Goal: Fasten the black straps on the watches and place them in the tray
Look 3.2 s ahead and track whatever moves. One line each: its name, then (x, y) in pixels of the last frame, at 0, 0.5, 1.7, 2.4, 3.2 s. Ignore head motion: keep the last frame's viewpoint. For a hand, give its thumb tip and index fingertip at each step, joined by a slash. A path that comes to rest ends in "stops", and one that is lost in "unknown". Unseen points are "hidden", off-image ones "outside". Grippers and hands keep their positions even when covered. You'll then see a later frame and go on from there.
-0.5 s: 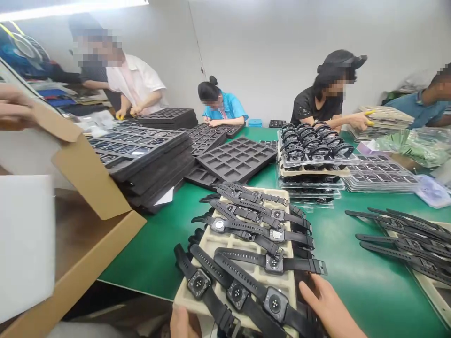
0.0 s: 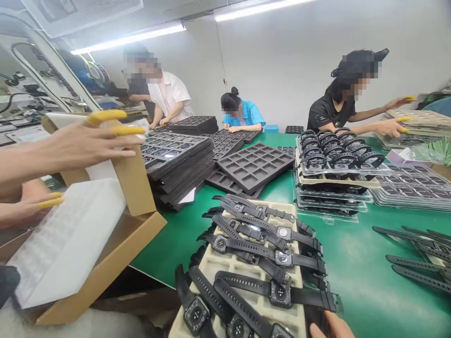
beige tray of watches: (243, 256) (226, 250) (233, 238) (294, 255) (389, 322)
stack of clear trays with watches: (294, 276) (274, 272) (216, 236) stops
black smartwatch with strap: (197, 275) (177, 269) (184, 255) (241, 281) outside

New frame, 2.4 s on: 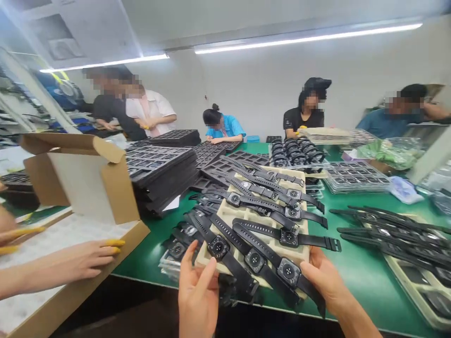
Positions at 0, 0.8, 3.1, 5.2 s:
beige tray of watches: (261, 230) (336, 270) (315, 256) (315, 256)
black smartwatch with strap: (218, 248) (297, 297) (289, 279) (303, 304)
left hand: (212, 256)/(199, 241) (307, 307)/(293, 282) (303, 332)/outside (282, 315)/(295, 333)
right hand: (297, 260)/(285, 245) (384, 322)/(365, 305) (332, 299)/(330, 298) (299, 287)/(298, 293)

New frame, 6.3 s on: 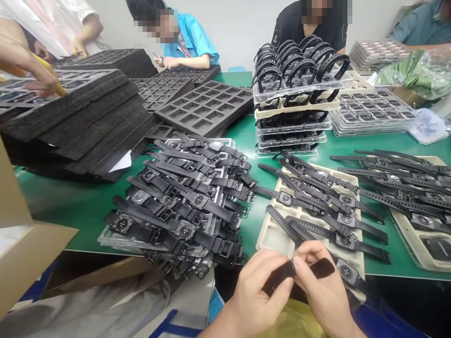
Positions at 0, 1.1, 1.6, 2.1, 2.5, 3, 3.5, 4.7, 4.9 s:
black smartwatch with strap: (288, 274) (280, 274) (279, 274) (278, 320) (263, 279) (277, 268) (287, 250) (287, 323) (292, 319)
left hand: (285, 280)/(292, 267) (285, 285)/(286, 265) (283, 283)/(285, 265) (279, 274)/(286, 285) (246, 232)/(256, 230) (251, 215)/(264, 231) (258, 219)/(265, 231) (281, 302)/(274, 280) (293, 337)/(287, 300)
right hand: (297, 255)/(300, 256) (288, 266)/(289, 266) (286, 260)/(281, 254) (280, 261)/(274, 268) (285, 247)/(279, 242) (296, 261)/(287, 245) (297, 266)/(307, 235) (304, 326)/(289, 276) (308, 331)/(292, 293)

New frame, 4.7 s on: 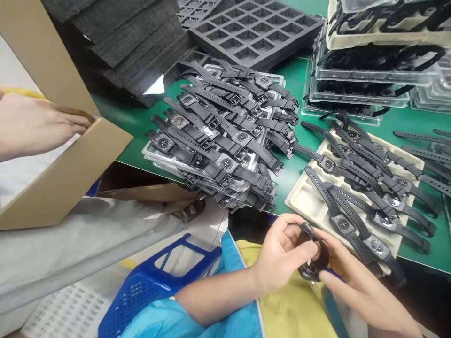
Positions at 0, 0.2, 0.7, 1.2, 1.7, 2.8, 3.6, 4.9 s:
black smartwatch with strap: (311, 263) (315, 262) (311, 286) (314, 295) (293, 292) (310, 257) (314, 268) (318, 236)
left hand: (319, 245)/(303, 228) (326, 274)/(312, 247) (321, 294)/(328, 274) (313, 278)/(327, 273) (309, 262)/(315, 256) (316, 235)/(316, 231) (313, 230)/(322, 249) (316, 242)/(327, 228)
right hand: (318, 270)/(310, 231) (319, 275)/(307, 245) unknown

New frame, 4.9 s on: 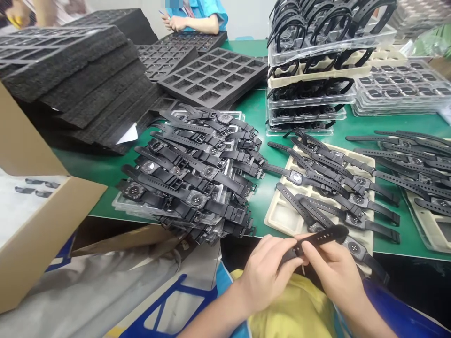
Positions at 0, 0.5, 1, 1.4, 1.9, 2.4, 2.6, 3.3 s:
black smartwatch with strap: (297, 253) (303, 248) (287, 259) (286, 260) (288, 258) (286, 253) (281, 251) (286, 258)
left hand: (296, 260)/(302, 244) (292, 260)/(302, 254) (288, 247)/(288, 242) (285, 254)/(285, 252) (278, 245)/(282, 244) (278, 248)/(289, 246) (278, 249)/(292, 248) (285, 257)/(284, 258)
right hand: (302, 245)/(294, 242) (308, 238)/(303, 261) (296, 262)/(284, 235) (292, 259)/(279, 235) (283, 259)/(276, 230) (290, 258)/(286, 235) (289, 257)/(276, 234) (295, 261)/(288, 247)

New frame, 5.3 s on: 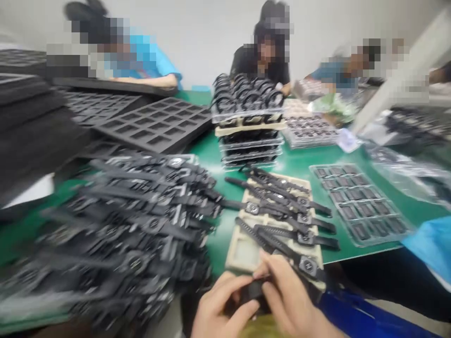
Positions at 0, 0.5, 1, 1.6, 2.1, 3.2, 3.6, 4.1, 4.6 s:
black smartwatch with strap: (254, 293) (254, 300) (248, 301) (252, 301) (248, 298) (264, 325) (266, 326) (246, 293) (239, 257)
left hand: (257, 304)/(253, 290) (259, 315)/(252, 292) (256, 315)/(252, 288) (254, 315)/(251, 290) (251, 303)/(251, 287) (249, 333)/(253, 328) (245, 322)/(247, 329) (215, 310)/(229, 311) (221, 323)/(234, 318)
right hand: (267, 289)/(257, 262) (272, 300)/(257, 299) (261, 312)/(241, 296) (263, 291)/(255, 295) (259, 298)/(250, 299) outside/(242, 323) (255, 330)/(251, 319) (257, 293)/(248, 285) (250, 263)/(245, 254)

